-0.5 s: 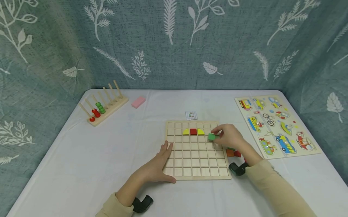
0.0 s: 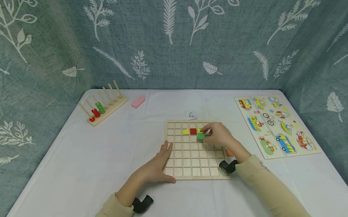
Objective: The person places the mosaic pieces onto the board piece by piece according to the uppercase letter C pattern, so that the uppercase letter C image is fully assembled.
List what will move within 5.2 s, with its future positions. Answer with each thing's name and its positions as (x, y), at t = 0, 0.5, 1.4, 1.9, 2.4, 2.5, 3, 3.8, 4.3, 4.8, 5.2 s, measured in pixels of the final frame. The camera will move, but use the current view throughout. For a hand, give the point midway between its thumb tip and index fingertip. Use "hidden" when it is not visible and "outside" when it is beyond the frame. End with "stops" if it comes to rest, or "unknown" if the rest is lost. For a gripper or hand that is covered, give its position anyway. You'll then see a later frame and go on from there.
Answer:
green square tile: (201, 137) (193, 138) (187, 138) stops
right hand: (195, 136) (188, 137) (181, 137) (180, 137) (182, 136) (183, 136) (190, 136) (208, 139) (218, 142) (222, 144) (223, 145)

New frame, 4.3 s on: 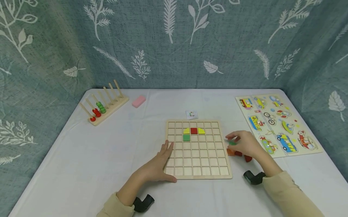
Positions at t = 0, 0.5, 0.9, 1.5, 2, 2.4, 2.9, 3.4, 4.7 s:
green square tile: (232, 143) (232, 145) (232, 145) (233, 145) (233, 145) (230, 144) (221, 145) (212, 145) (196, 144)
right hand: (218, 141) (223, 144) (224, 145) (224, 145) (224, 144) (222, 143) (214, 144) (206, 145) (189, 144)

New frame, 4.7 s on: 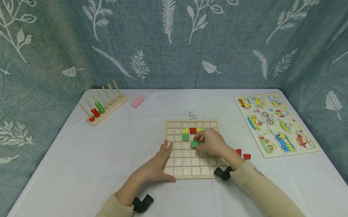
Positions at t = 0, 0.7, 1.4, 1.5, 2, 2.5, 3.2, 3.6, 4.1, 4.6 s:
green square tile: (195, 144) (187, 144) stops
red quarter-circle tile: (238, 152) (238, 152) (238, 152) (238, 152) (238, 152) hidden hidden (237, 152) (238, 153) (230, 150)
right hand: (189, 143) (181, 145) (181, 143) (182, 143) (189, 141) (204, 139) (221, 146) (226, 151) (229, 153) (222, 150)

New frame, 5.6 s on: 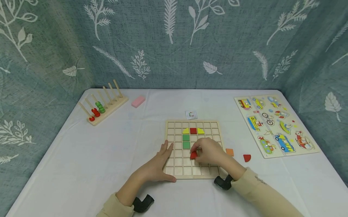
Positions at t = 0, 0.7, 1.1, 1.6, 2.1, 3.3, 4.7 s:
red quarter-circle tile: (194, 156) (188, 155) stops
orange square tile: (229, 152) (229, 152) (229, 152) (229, 152) (229, 152) (230, 150) (215, 151)
right hand: (187, 155) (182, 153) (183, 153) (180, 152) (180, 154) (215, 149) (207, 151)

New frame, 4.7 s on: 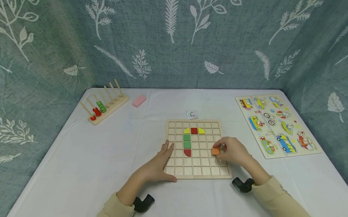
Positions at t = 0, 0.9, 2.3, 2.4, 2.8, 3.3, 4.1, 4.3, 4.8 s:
orange square tile: (216, 151) (196, 152) stops
red quarter-circle tile: (248, 158) (248, 158) (248, 158) (248, 158) (248, 158) (248, 158) (237, 153) (230, 152) (212, 152)
right hand: (208, 151) (189, 152) (227, 151) (230, 153) (234, 157) (235, 158) (225, 153) (218, 153) (201, 152)

